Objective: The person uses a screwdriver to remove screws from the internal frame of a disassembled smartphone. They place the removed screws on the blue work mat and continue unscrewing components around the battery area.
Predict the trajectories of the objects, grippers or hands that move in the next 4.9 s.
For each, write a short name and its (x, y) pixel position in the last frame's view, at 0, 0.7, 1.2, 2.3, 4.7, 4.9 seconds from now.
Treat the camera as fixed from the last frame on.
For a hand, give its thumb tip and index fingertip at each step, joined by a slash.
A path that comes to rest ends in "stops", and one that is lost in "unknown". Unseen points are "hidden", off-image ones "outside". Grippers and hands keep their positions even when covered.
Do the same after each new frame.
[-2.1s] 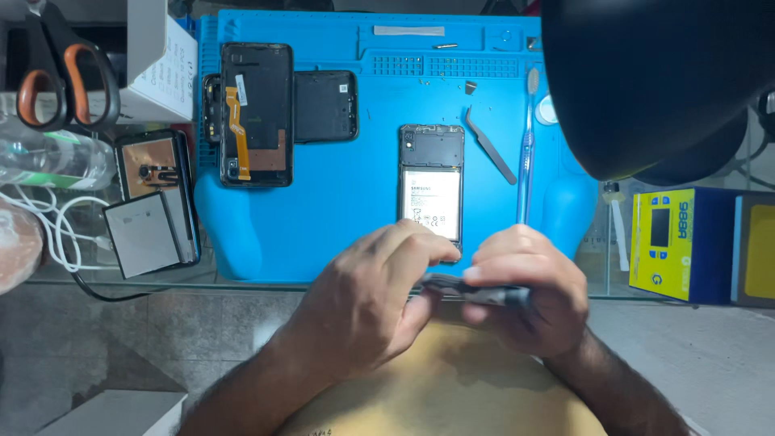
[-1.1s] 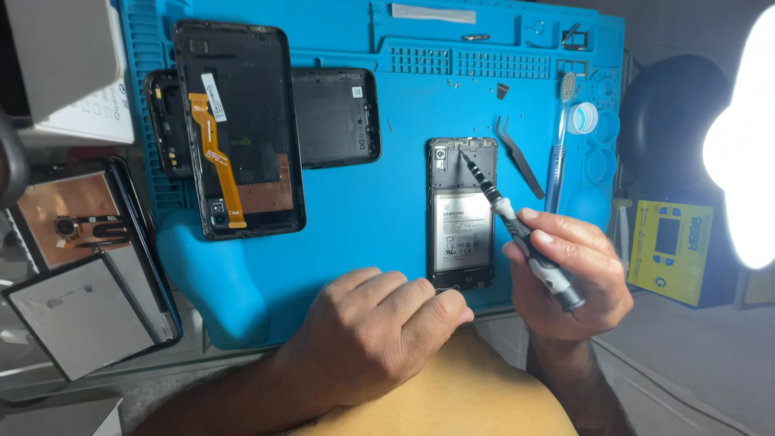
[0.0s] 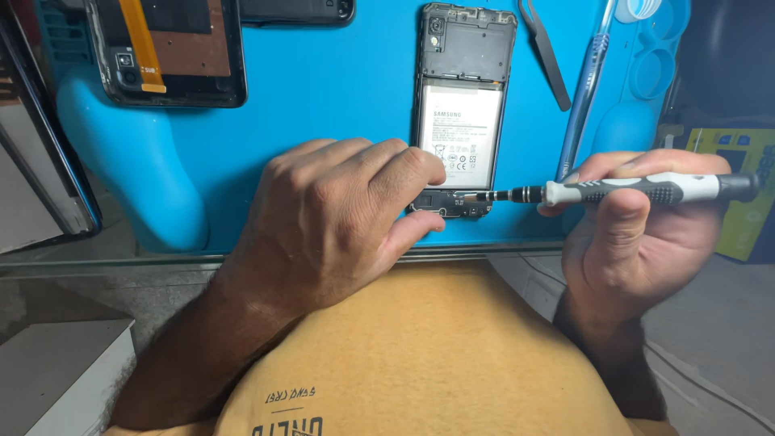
grey and white precision screwdriver: (612, 190) (605, 183) (602, 181) (613, 186) (751, 191) (692, 126)
left hand: (444, 235)/(422, 188) (447, 231)/(427, 191) (446, 228)/(430, 197) (447, 225)/(435, 200) unknown
right hand: (627, 200)/(637, 185) (620, 188)/(623, 179) (617, 187)/(622, 176) (629, 191)/(633, 176) (766, 224)/(760, 177) (671, 126)/(736, 122)

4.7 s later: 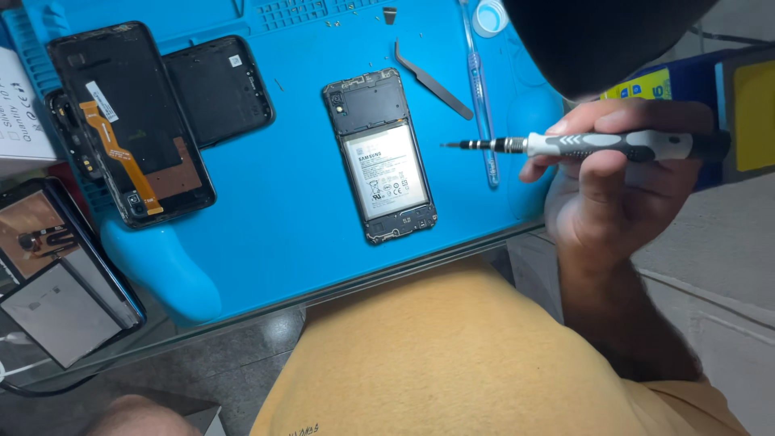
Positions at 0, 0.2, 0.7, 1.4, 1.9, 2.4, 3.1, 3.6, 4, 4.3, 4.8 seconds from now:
grey and white precision screwdriver: (593, 145) (542, 107) (520, 78) (553, 136) (552, 166) (547, 244) (541, 245) (538, 245) (538, 246) (537, 245) (545, 235)
right hand: (602, 169)/(607, 130) (526, 112)/(572, 93) (516, 94)/(540, 72) (555, 154)/(586, 132) (554, 189)/(588, 162) (549, 259)/(574, 239) (542, 262)/(568, 242) (540, 263)/(565, 244) (542, 264)/(566, 245) (540, 265)/(563, 243) (553, 256)/(570, 232)

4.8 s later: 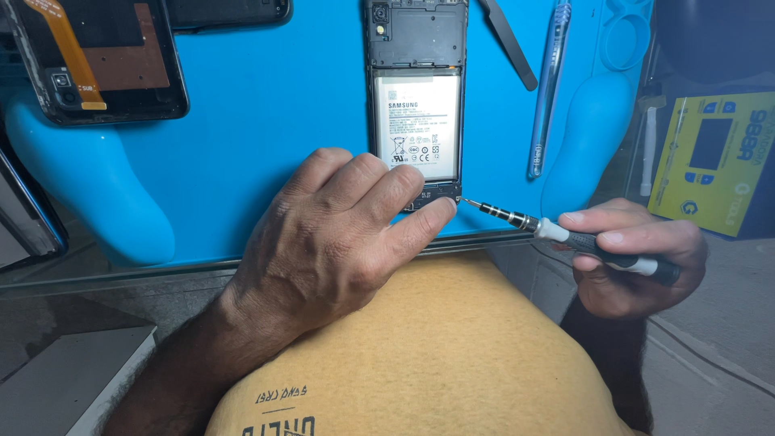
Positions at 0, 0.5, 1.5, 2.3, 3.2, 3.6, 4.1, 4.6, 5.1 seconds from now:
grey and white precision screwdriver: (576, 239) (621, 197) (594, 48) (585, 225) (601, 194) (592, 210) (586, 228) (555, 246) (550, 237)
left hand: (416, 203)/(451, 207) (446, 237)/(429, 203) (424, 247)/(402, 223) (327, 176)/(347, 144) (341, 180)/(357, 151) stops
right hand: (579, 263)/(607, 242) (632, 230)/(670, 202) (585, 61)/(642, 40) (607, 245)/(631, 218) (646, 201)/(622, 193) (626, 227)/(618, 202) (606, 245)/(616, 218) (564, 261)/(582, 243) (558, 255)/(576, 233)

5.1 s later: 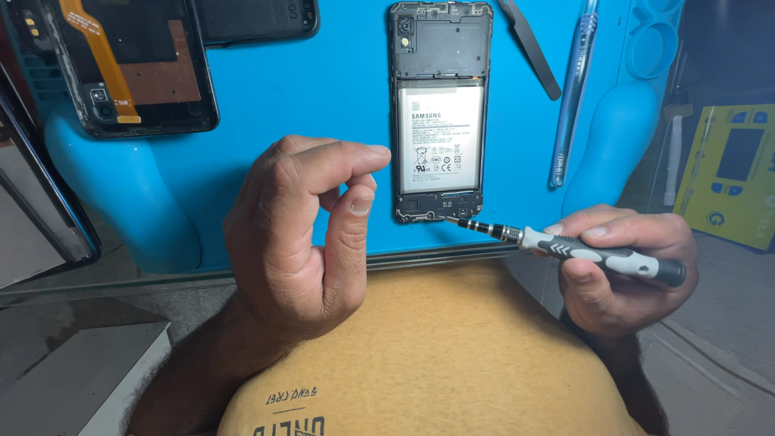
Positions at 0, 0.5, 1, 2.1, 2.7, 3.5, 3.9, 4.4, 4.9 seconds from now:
grey and white precision screwdriver: (566, 248) (558, 246) (559, 245) (556, 243) (556, 246) (560, 245) (558, 251) (555, 253) (557, 268)
opened Samsung phone with exposed battery: (440, 113) (440, 113) (440, 113) (440, 113) (440, 113) (440, 115) (441, 121) (441, 138) (433, 137)
left hand: (360, 192)/(379, 170) (359, 192)/(378, 169) (357, 192)/(377, 169) (442, 256)/(433, 150) (444, 241)/(438, 156) (413, 127)/(414, 91) (412, 112)/(425, 13) (418, 143)/(414, 45) (421, 266)/(385, 226)
right hand: (574, 266)/(593, 244) (565, 261)/(587, 244) (565, 262)/(588, 244) (566, 260)/(586, 243) (565, 266)/(588, 245) (567, 266)/(589, 243) (567, 272)/(587, 247) (565, 277)/(588, 249) (567, 293)/(586, 263)

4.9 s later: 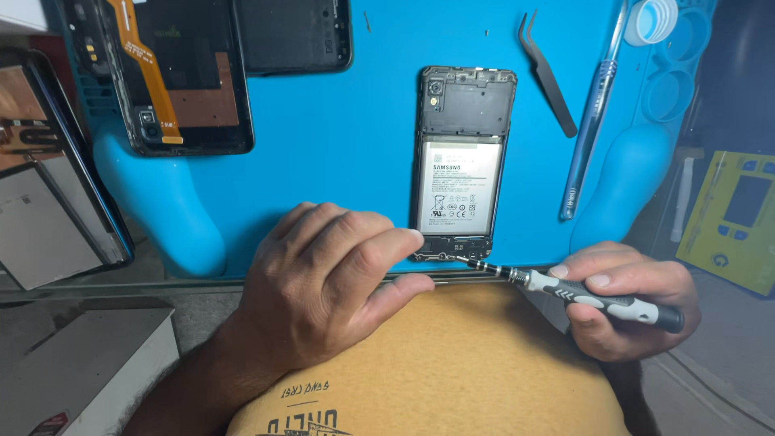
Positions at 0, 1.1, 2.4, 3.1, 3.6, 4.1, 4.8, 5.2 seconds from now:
grey and white precision screwdriver: (569, 292) (579, 281) (577, 282) (659, 211) (637, 95) (643, 136) (565, 300) (546, 298)
left hand: (439, 285)/(410, 248) (447, 273)/(428, 233) (424, 251)/(440, 259) (423, 256)/(447, 253) (445, 289)/(437, 268) (450, 289)/(431, 261) (438, 280)/(436, 225) (438, 279)/(435, 224)
right hand: (577, 317)/(598, 290) (590, 300)/(609, 280) (589, 302)/(607, 282) (670, 250)/(696, 214) (639, 113)/(679, 92) (647, 157)/(683, 135) (566, 314)/(597, 310) (555, 322)/(574, 311)

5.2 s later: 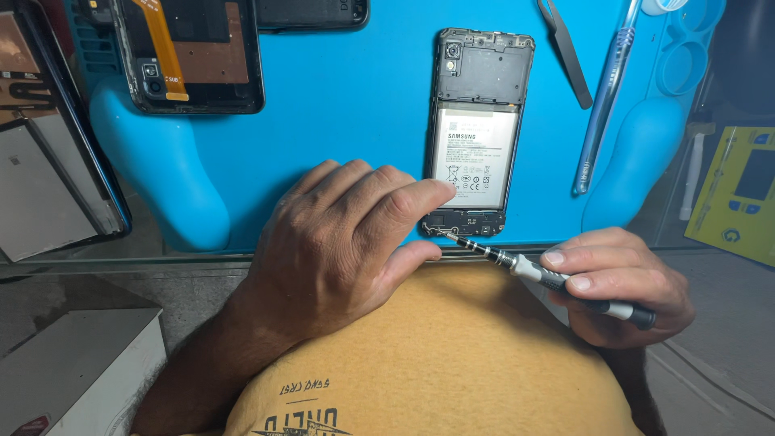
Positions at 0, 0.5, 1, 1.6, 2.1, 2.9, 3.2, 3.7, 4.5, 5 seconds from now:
grey and white precision screwdriver: (550, 280) (546, 281) (547, 278) (548, 274) (547, 272) (647, 273) (673, 259) (660, 263) (655, 252) (655, 253)
left hand: (443, 259)/(443, 196) (441, 256)/(441, 199) (441, 255)/(442, 200) (441, 245)/(444, 199) (436, 238)/(441, 215) (438, 239)/(427, 238) (453, 247)/(432, 233) (453, 235)/(428, 237) (452, 312)/(431, 294) (444, 297)/(409, 290)
right hand: (559, 304)/(580, 291) (557, 305)/(575, 288) (557, 304)/(575, 282) (554, 303)/(575, 278) (549, 300)/(575, 277) (664, 302)/(687, 270) (702, 286)/(713, 254) (691, 291)/(699, 252) (679, 291)/(685, 252) (674, 290)/(682, 250)

